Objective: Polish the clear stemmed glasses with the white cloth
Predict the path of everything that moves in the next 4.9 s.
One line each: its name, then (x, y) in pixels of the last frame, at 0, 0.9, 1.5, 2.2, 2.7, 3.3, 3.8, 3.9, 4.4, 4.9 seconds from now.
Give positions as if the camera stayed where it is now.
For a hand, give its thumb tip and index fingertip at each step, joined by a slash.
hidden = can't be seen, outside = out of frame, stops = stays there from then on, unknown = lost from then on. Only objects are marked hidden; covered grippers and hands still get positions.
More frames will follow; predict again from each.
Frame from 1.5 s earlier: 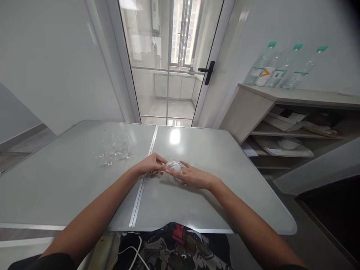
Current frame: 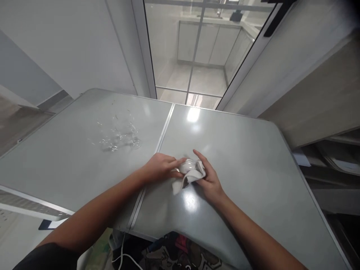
white cloth: (190, 173) (189, 175) (191, 170) (188, 172) (191, 176) (192, 171) (201, 165) (199, 168) (216, 159) (198, 177)
clear stemmed glass: (186, 167) (183, 166) (187, 163) (182, 166) (184, 169) (184, 170) (188, 161) (188, 161) (185, 163) (190, 176)
left hand: (183, 175)/(186, 162) (183, 171)/(185, 160) (180, 168)/(189, 157) (179, 169)/(186, 158) (183, 170)/(187, 164) (181, 171)/(188, 164) (184, 168)/(187, 157) (184, 169)/(187, 157) (182, 170)/(186, 156) (183, 181)/(194, 176)
right hand: (192, 175)/(194, 152) (193, 174)/(191, 155) (197, 171)/(193, 153) (193, 177)/(187, 161) (195, 176)/(197, 152) (198, 170)/(200, 149) (206, 171)/(205, 157) (202, 173)/(201, 157) (216, 162)/(222, 150) (190, 180)/(191, 167)

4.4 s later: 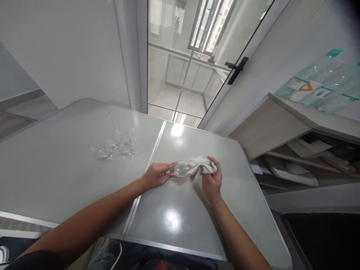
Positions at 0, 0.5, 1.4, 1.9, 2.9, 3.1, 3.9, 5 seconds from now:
white cloth: (201, 166) (188, 181) (189, 182) (182, 181) (198, 168) (186, 178) stops
clear stemmed glass: (179, 170) (182, 180) (181, 181) (178, 188) (179, 167) (179, 175) (178, 175) (180, 172)
left hand: (176, 176)/(179, 164) (176, 185)/(186, 179) (177, 183)/(182, 177) (175, 188)/(172, 190) (177, 174)/(175, 170) (177, 178)/(177, 173) (177, 177)/(176, 174) (175, 176)/(179, 173)
right hand: (201, 169)/(205, 159) (182, 184)/(183, 174) (182, 179)/(183, 181) (188, 187)/(184, 187) (199, 178)/(195, 166) (190, 182)/(187, 163) (191, 182)/(196, 161) (189, 176)/(191, 157)

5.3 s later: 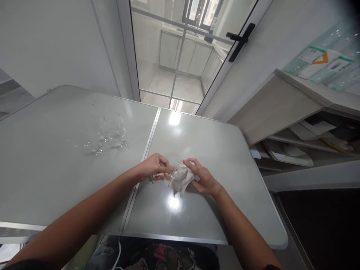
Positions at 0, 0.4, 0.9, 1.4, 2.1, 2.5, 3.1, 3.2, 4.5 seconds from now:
white cloth: (182, 178) (185, 164) (188, 164) (187, 168) (185, 164) (183, 166) (185, 175) (192, 179) (189, 160)
clear stemmed glass: (173, 175) (179, 165) (178, 163) (180, 172) (182, 174) (181, 174) (178, 166) (178, 166) (178, 159)
left hand: (176, 171)/(170, 175) (171, 168)/(177, 166) (175, 167)/(173, 168) (176, 176)/(173, 172) (175, 175)/(174, 173) (174, 176)/(178, 173) (171, 169)/(177, 164) (169, 167)/(176, 162) (173, 165)/(172, 160)
right hand: (188, 177)/(185, 160) (188, 161)/(189, 146) (191, 166)/(192, 151) (191, 172)/(185, 160) (194, 170)/(188, 159) (184, 171)/(180, 167) (191, 167)/(183, 166) (190, 166)/(186, 175) (187, 166)/(191, 156)

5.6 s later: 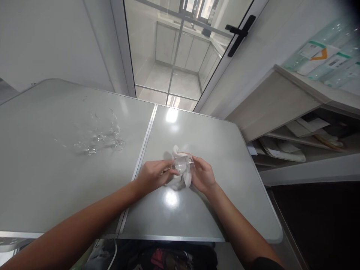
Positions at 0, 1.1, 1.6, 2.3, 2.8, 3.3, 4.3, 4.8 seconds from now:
white cloth: (181, 173) hidden (188, 165) (195, 149) (181, 161) (184, 188) (180, 164) (180, 166)
clear stemmed glass: (179, 165) (178, 164) (167, 157) (169, 158) (169, 159) (175, 174) (168, 165) (168, 163)
left hand: (175, 170)/(175, 163) (176, 170)/(176, 158) (170, 159)/(174, 150) (172, 160)/(170, 150) (178, 169)/(174, 150) (182, 188)/(181, 166) (172, 168)/(166, 158) (172, 166)/(165, 156)

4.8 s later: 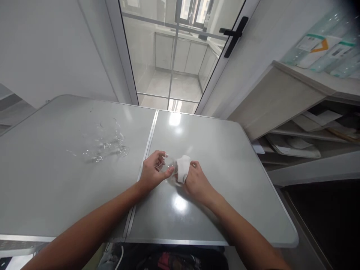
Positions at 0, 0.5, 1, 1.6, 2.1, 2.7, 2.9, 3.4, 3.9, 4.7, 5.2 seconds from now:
white cloth: (182, 169) (202, 155) (199, 158) (197, 163) (191, 178) (190, 166) (190, 166) (189, 169) (185, 177) (192, 170) (192, 168)
clear stemmed glass: (170, 167) (168, 162) (176, 176) (175, 167) (176, 166) (170, 164) (176, 171) (175, 170) (172, 169) (173, 168) (172, 166)
left hand: (174, 169)/(167, 160) (174, 173)/(163, 155) (182, 187)/(181, 171) (178, 178)/(173, 155) (171, 171)/(175, 155) (174, 173)/(168, 154) (178, 183)/(174, 161) (178, 185)/(176, 160) (174, 180)/(174, 155) (174, 173)/(174, 154) (171, 167)/(173, 150)
right hand: (178, 178)/(178, 181) (207, 152)/(199, 147) (189, 160)/(189, 159) (186, 171)/(181, 159) (185, 173)/(180, 176) (198, 153)/(188, 155) (185, 162)/(182, 162) (183, 166)/(181, 165) (180, 168)/(178, 169) (178, 177)/(176, 174) (178, 174)/(178, 169)

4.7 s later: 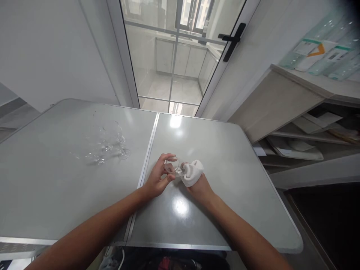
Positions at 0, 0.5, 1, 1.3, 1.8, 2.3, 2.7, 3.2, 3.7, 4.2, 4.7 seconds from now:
white cloth: (192, 173) (193, 170) (198, 163) (199, 166) (172, 181) (178, 166) (196, 156) (183, 165) (181, 166) (177, 171) (171, 192)
clear stemmed glass: (174, 170) (173, 168) (177, 173) (165, 159) (169, 158) (187, 149) (209, 145) stops
clear stemmed glass: (120, 146) (120, 146) (120, 146) (120, 146) (120, 146) (120, 146) (120, 146) (120, 146) (119, 145) (139, 151) (154, 163)
left hand: (175, 175)/(175, 156) (172, 169)/(173, 153) (175, 180)/(176, 162) (170, 166)/(165, 150) (172, 164)/(168, 148) (166, 157)/(162, 146) (161, 156)/(160, 152) (150, 151)/(152, 144) (141, 147)/(146, 141) (148, 151)/(153, 154) (169, 165)/(159, 151)
right hand: (179, 179)/(177, 177) (178, 176)/(179, 171) (187, 167)/(185, 168) (196, 174)/(190, 165) (183, 189)/(167, 168) (188, 176)/(181, 158) (202, 166)/(201, 152) (192, 172)/(191, 172) (191, 173)/(187, 172) (188, 179)/(179, 166) (167, 189)/(165, 184)

